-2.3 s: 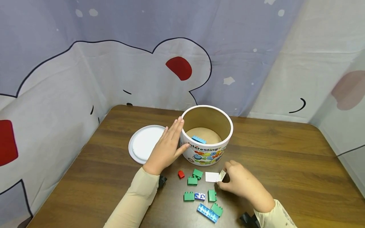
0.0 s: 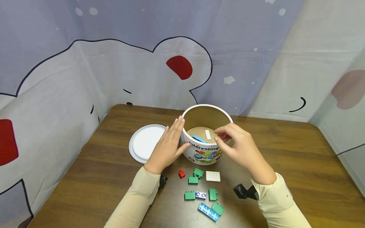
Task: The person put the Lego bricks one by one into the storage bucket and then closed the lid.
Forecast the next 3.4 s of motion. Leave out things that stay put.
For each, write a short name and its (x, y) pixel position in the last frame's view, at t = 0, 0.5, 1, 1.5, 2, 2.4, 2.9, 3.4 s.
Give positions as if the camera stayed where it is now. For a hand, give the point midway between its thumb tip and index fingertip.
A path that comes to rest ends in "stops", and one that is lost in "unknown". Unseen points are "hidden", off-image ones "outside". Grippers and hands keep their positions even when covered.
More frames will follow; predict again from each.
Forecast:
green Lego brick: (218, 208) (218, 208) (218, 208) (219, 209) (218, 206) (217, 187) (214, 161) (213, 135)
right hand: (214, 136) (214, 177) (215, 204) (216, 209) (217, 206) (215, 187) (214, 163) (212, 137)

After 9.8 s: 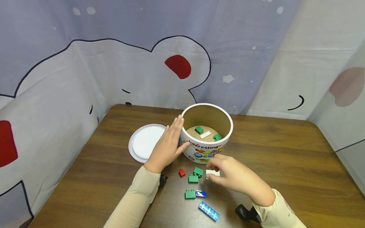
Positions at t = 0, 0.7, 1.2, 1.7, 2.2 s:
long light blue Lego brick: (209, 211) (209, 211) (208, 208) (208, 198) (204, 177)
right hand: (205, 171) (206, 207) (206, 209) (206, 199) (201, 177)

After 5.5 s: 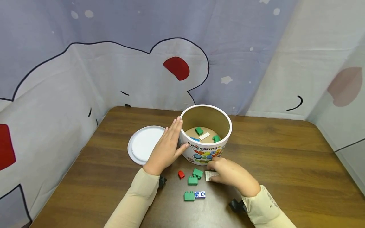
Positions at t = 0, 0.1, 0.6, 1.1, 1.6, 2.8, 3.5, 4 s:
wide white Lego plate: (212, 175) (211, 176) (210, 177) (215, 173) (219, 169) (221, 170) (217, 161) (212, 136)
right hand: (207, 174) (207, 176) (207, 177) (206, 173) (217, 169) (219, 170) (215, 162) (211, 138)

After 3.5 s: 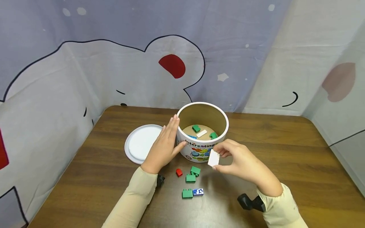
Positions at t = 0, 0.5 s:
wide white Lego plate: (214, 158) (209, 134)
right hand: (212, 159) (207, 136)

